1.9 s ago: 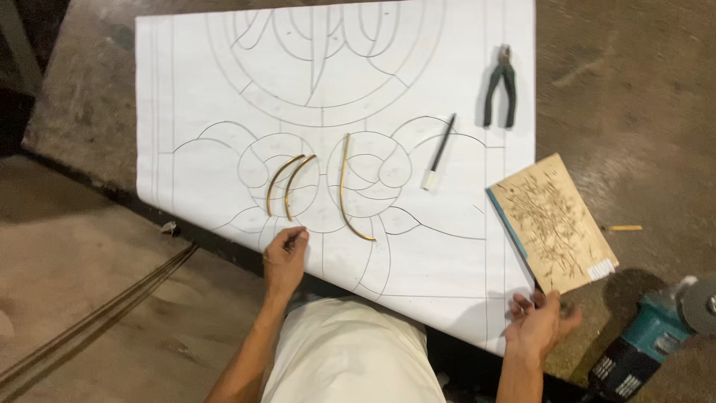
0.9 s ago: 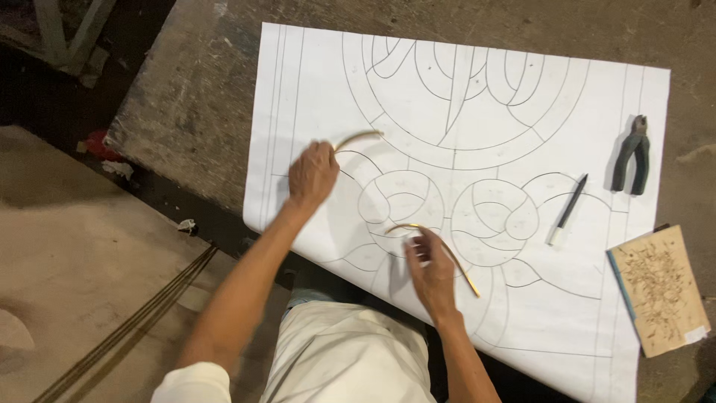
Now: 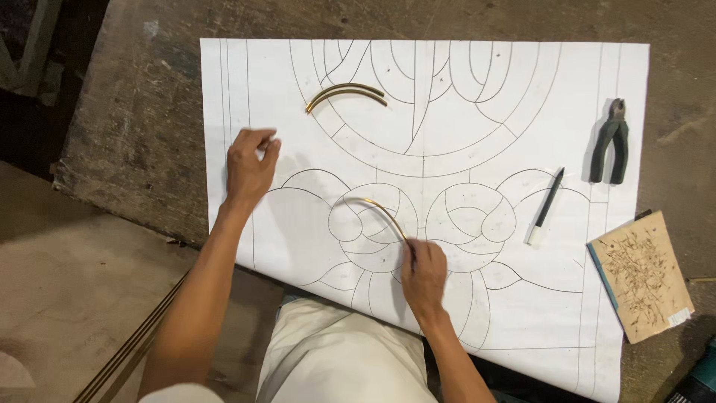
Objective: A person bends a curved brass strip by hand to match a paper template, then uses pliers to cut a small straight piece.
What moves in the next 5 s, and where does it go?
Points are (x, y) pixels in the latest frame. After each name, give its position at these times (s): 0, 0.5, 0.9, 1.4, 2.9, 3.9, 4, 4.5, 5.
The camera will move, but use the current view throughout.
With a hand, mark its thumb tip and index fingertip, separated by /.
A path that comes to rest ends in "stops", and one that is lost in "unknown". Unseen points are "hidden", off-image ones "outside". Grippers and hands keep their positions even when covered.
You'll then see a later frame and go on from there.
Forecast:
long curved brass strip: (390, 217) (333, 176) (328, 172) (325, 172) (331, 172) stops
left hand: (276, 143)/(275, 133) (283, 173)/(285, 170) (283, 174)/(286, 173) (284, 175)/(287, 174) (287, 171)/(293, 170) (324, 171)/(301, 178) (325, 170)/(302, 177) (311, 172)/(301, 164) (297, 173)/(297, 171)
right hand: (406, 246)/(407, 242) (363, 200)/(360, 194) (358, 193)/(357, 189) stops

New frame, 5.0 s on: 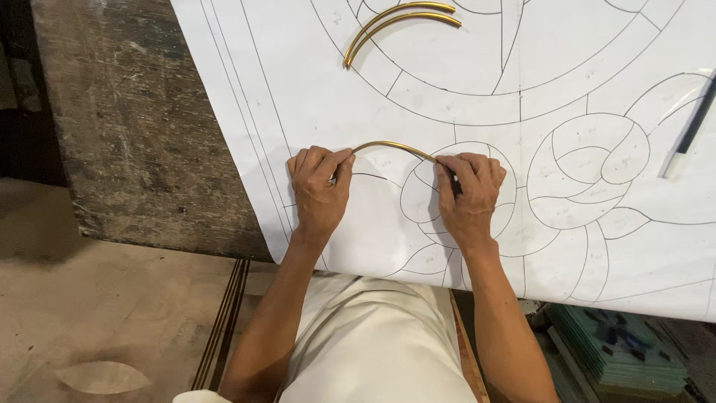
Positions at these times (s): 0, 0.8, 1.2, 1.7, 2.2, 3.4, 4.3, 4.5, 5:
long curved brass strip: (401, 147) (411, 150) (411, 150) (415, 155) (414, 154) (415, 151) (403, 149) (399, 149) (397, 149)
left hand: (351, 156)/(351, 153) (399, 147)/(367, 153) (399, 145)/(368, 153) (408, 157)/(375, 152) (409, 156)/(375, 154) (349, 160)/(354, 153) (341, 157)/(356, 157) stops
right hand: (442, 163)/(439, 159) (440, 164)/(440, 166) (438, 166)/(437, 166) (437, 169)/(446, 171) (433, 167)/(443, 179) (453, 182)/(451, 179) (452, 182)/(447, 181) stops

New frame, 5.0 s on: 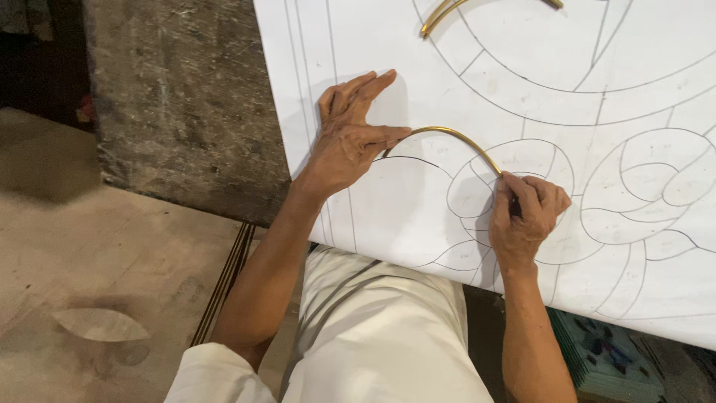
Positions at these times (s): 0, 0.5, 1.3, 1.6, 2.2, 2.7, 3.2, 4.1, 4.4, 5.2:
long curved brass strip: (460, 135) (467, 136) (473, 139) (473, 139) (475, 143) (481, 145) (470, 137) (476, 141) (476, 143) (463, 138)
left hand: (397, 136)/(417, 138) (403, 134)/(419, 136) (404, 135)/(421, 136) (406, 135)/(421, 134) (470, 144)/(444, 129) (479, 136)/(444, 134) (454, 135)/(439, 115) (416, 136)/(425, 131) (417, 136)/(426, 131) (406, 136)/(415, 138)

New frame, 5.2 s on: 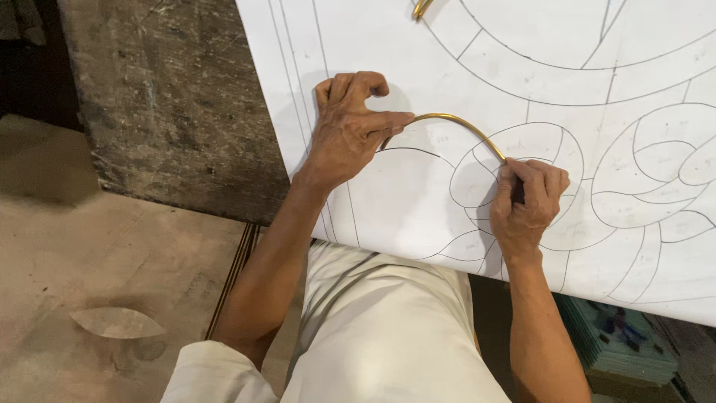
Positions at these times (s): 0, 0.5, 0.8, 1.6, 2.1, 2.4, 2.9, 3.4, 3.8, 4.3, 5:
long curved brass strip: (464, 123) (462, 122) (462, 122) (470, 125) (479, 132) (486, 134) (486, 139) (488, 135) (502, 138) (490, 132) (489, 132)
black pen with white cap: outside outside outside outside outside outside outside (623, 249) (550, 212) (528, 202) (534, 202)
left hand: (403, 125)/(412, 127) (403, 123)/(413, 124) (401, 123)/(414, 127) (401, 128)/(428, 115) (393, 127)/(437, 124) (399, 134)/(436, 127) (394, 131)/(458, 126) (400, 130)/(441, 125) stops
right hand: (511, 166)/(508, 164) (515, 172)/(506, 167) (514, 169)/(506, 165) (510, 166)/(507, 169) (510, 171)/(513, 169) (520, 176)/(538, 163) outside (647, 222)/(657, 226) (548, 177)/(560, 172) (510, 156)/(512, 165) (505, 158)/(510, 164)

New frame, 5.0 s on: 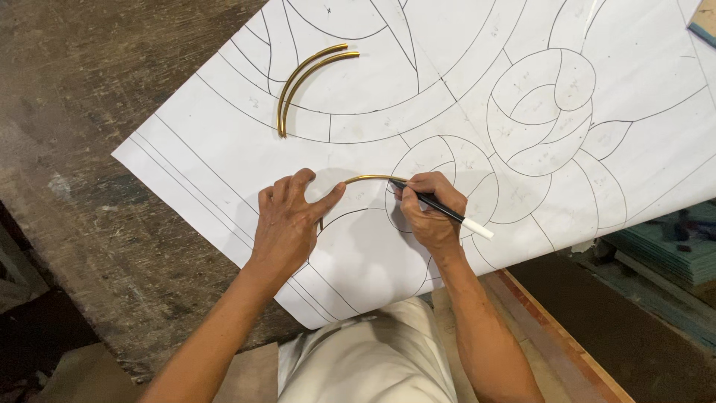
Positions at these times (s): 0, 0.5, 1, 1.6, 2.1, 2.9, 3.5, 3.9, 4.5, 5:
long curved brass strip: (378, 177) (381, 177) (387, 181) (389, 186) (397, 183) (404, 303) (401, 358) (513, 319) (676, 240) outside
black pen with white cap: (441, 208) (438, 209) (436, 208) (538, 244) (659, 173) (579, 94) stops
left hand: (312, 216)/(339, 192) (311, 217)/(340, 192) (315, 216)/(342, 190) (321, 215)/(341, 195) (352, 197)/(349, 186) (374, 318)/(370, 312) (385, 374)/(379, 369) (482, 325)/(474, 319) (597, 255)/(595, 250) outside
right hand: (403, 187)/(410, 189) (405, 188)/(410, 189) (406, 187)/(413, 187) (546, 212)/(530, 202) (668, 148)/(691, 133) (676, 157)/(676, 140) (664, 151)/(663, 141) (683, 156)/(675, 142) outside outside

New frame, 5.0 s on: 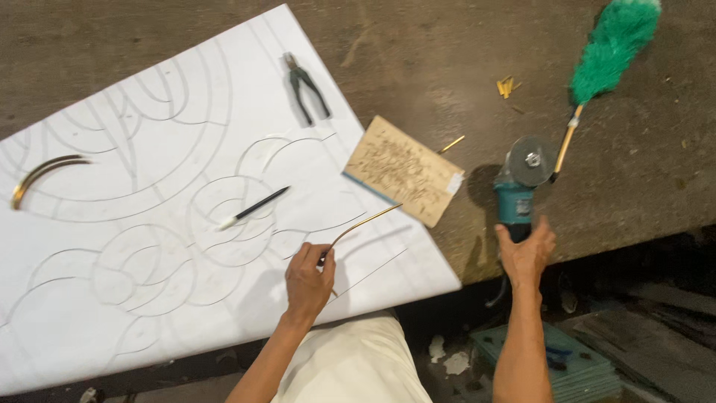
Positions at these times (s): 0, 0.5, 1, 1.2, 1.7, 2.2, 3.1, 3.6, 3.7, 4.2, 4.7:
long curved brass strip: (341, 235) (420, 181) (436, 177) (436, 177) (437, 177) (414, 188) (413, 187) (413, 187) (413, 188) (408, 186) (308, 209)
teal and black angle grinder: (517, 201) (513, 205) (533, 207) (509, 213) (486, 216) (465, 207) (462, 206) (461, 207) (461, 207) (468, 212) (442, 242)
left hand: (331, 252)/(331, 250) (409, 204)/(395, 196) (534, 278)/(509, 246) (534, 295)/(499, 235) (459, 254)/(445, 238) (396, 212)/(403, 203) (398, 213)/(405, 208) (399, 213)/(404, 207) (398, 212)/(406, 207) (403, 199)/(401, 194) (325, 217)/(339, 217)
right hand: (500, 228)/(545, 218) (495, 212)/(515, 209) (578, 197)/(512, 172) (530, 205)/(490, 181) (477, 218)/(490, 190) (449, 206)/(477, 180) (446, 205)/(474, 179) (446, 205)/(477, 180) (444, 205)/(477, 179) (449, 212)/(479, 186) (429, 253)/(434, 202)

